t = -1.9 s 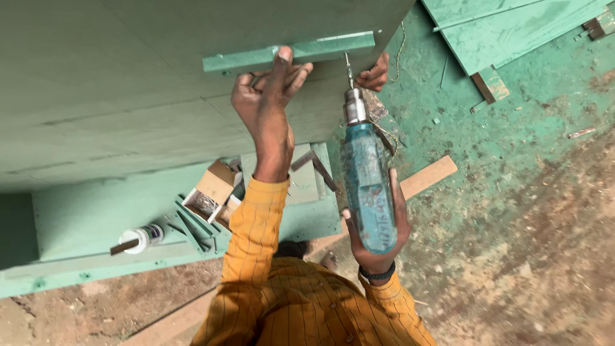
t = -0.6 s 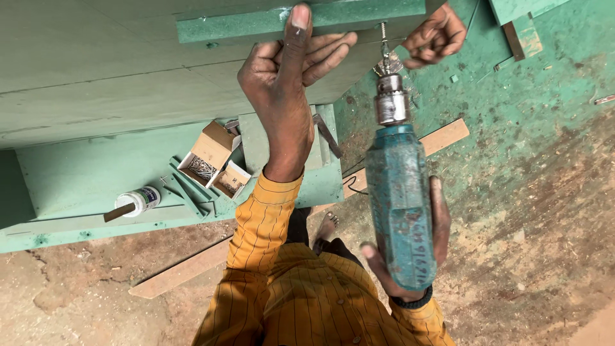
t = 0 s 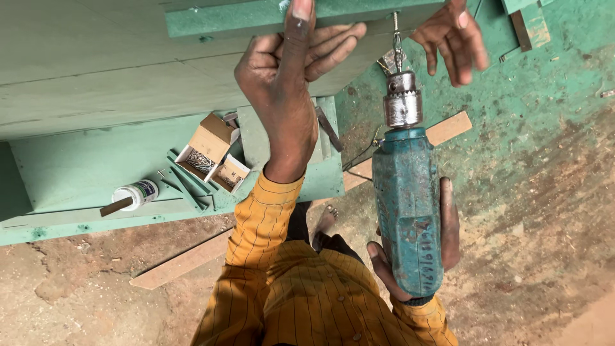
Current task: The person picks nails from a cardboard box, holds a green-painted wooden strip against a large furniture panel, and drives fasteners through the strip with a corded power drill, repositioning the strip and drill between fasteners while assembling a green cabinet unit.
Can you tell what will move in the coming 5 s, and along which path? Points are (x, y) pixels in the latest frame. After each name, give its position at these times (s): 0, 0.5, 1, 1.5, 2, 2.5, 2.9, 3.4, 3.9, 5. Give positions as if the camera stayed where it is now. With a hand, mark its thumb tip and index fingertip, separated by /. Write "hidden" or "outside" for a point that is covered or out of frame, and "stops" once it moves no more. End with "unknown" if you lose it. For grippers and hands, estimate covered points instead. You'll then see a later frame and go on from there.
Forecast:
teal corded power drill: (407, 202) (406, 205) (405, 201) (400, 200) (406, 196) (402, 194) (406, 194) (410, 194) (409, 194) (397, 186)
right hand: (369, 241)/(450, 190) (370, 238)/(447, 188) (369, 236)/(447, 186) (369, 235)/(445, 189) (372, 229)/(447, 184) (372, 225)/(447, 176) (373, 230)/(451, 181) (376, 226)/(447, 182) (374, 226)/(451, 181) (370, 220)/(446, 170)

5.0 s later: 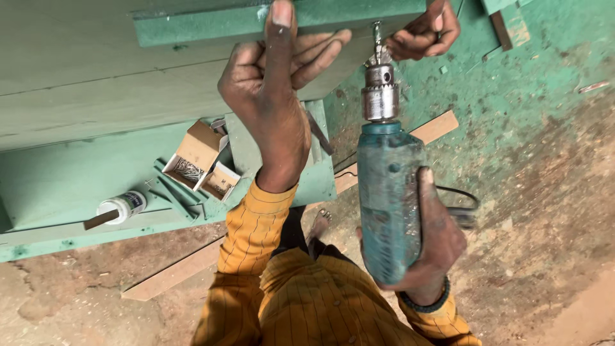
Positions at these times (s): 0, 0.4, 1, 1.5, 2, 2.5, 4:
teal corded power drill: (390, 192) (393, 193) (394, 196) (379, 190) (395, 198) (395, 191) outside
left hand: (280, 18)/(291, 58) (280, 19)/(301, 50) (269, 45)/(288, 40) (260, 22)/(278, 45) (291, 15)/(315, 48) (297, 17)/(324, 38) outside
right hand: (364, 228)/(438, 175) (360, 227)/(436, 177) (380, 259)/(430, 176) (361, 247)/(415, 169) (362, 239)/(430, 168) (351, 236)/(432, 168) outside/(368, 331)

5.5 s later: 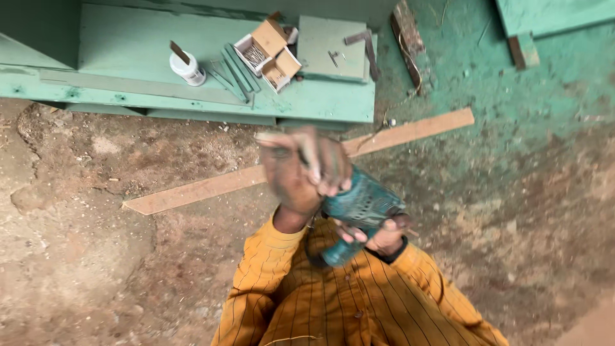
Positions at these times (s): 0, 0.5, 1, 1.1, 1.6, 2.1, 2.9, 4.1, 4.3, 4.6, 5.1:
teal corded power drill: (357, 202) (386, 151) (375, 124) (368, 117) (318, 73) (281, 89) (339, 87) (432, 132) (422, 133) (411, 124) (407, 123)
small metal chuck key: (333, 58) (333, 58) (333, 58) (333, 58) (333, 58) (333, 58) (341, 61) (436, 99) (434, 99) (419, 82) (409, 85)
left hand: (271, 134)/(311, 170) (366, 109)/(371, 118) (362, 80)/(359, 105) (353, 68)/(350, 95) (281, 21)/(297, 44) (256, 71)/(260, 90) (342, 69)/(336, 74) (392, 71)/(436, 123) (380, 69)/(431, 111) (366, 59)/(422, 103) (367, 50)/(410, 102)
right hand: (394, 225)/(347, 188) (405, 181)/(367, 156) (398, 153)/(366, 135) (393, 147)/(359, 130) (331, 118)/(323, 106) (322, 65)/(327, 51) (347, 47)/(346, 43) (452, 93)/(451, 95) (454, 94)/(449, 91) (441, 74)/(435, 72) (433, 82)/(425, 81)

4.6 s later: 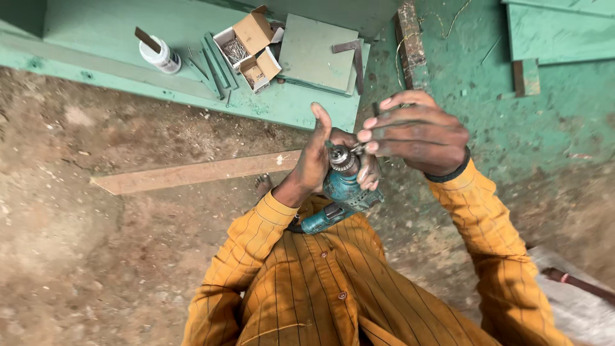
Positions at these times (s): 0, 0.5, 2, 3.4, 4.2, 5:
teal corded power drill: (348, 188) (342, 188) (373, 212) (369, 219) (356, 203) (366, 210)
left hand: (310, 110)/(365, 166) (312, 101)/(350, 165) (408, 197)/(407, 168) (421, 175)/(406, 167) (379, 144)/(378, 148) (394, 151)/(382, 160)
right hand: (377, 150)/(371, 148) (372, 153)/(361, 152) (427, 176)/(418, 177) (432, 165)/(427, 166) (393, 149)/(384, 156) (408, 144)/(396, 153)

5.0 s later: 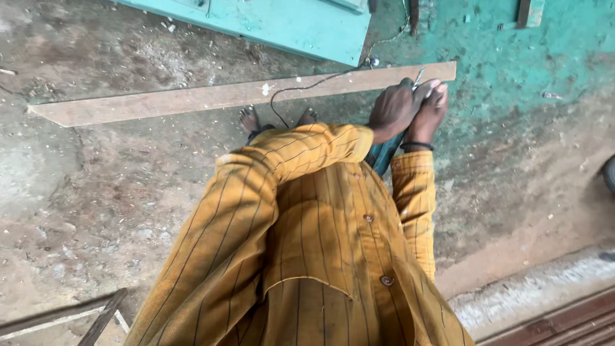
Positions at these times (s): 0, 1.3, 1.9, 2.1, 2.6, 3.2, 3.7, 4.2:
teal corded power drill: (384, 151) (303, 148) (326, 150) (338, 103) outside outside outside outside
small metal chuck key: hidden (349, 3) outside outside outside outside outside hidden
left hand: (428, 85)/(408, 95) (252, 111)/(267, 115) (265, 114)/(293, 128) (265, 45)/(292, 66) outside outside outside outside
right hand: (448, 78)/(430, 88) outside (314, 15)/outside (378, 115)/(348, 82) (465, 16)/outside outside outside outside

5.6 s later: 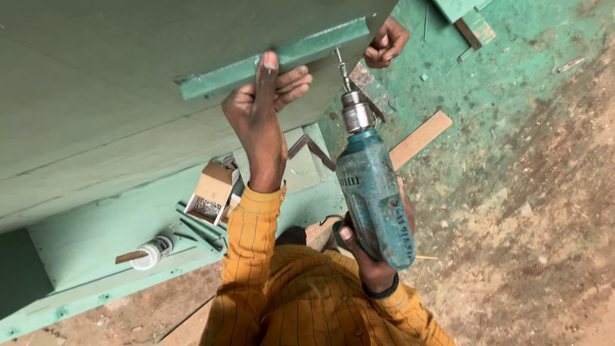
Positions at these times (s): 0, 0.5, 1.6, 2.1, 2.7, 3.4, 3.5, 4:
teal corded power drill: (375, 194) (383, 197) (398, 192) (404, 196) (399, 211) (397, 219) stops
left hand: (269, 62)/(285, 60) (267, 64)/(280, 57) (259, 73)/(284, 71) (219, 79)/(247, 116) (218, 86)/(255, 107) (217, 85)/(250, 116) stops
right hand: (342, 230)/(400, 185) (350, 235)/(405, 188) (367, 229)/(427, 180) (370, 229)/(429, 181) (433, 200)/(404, 197) (430, 200)/(391, 204) stops

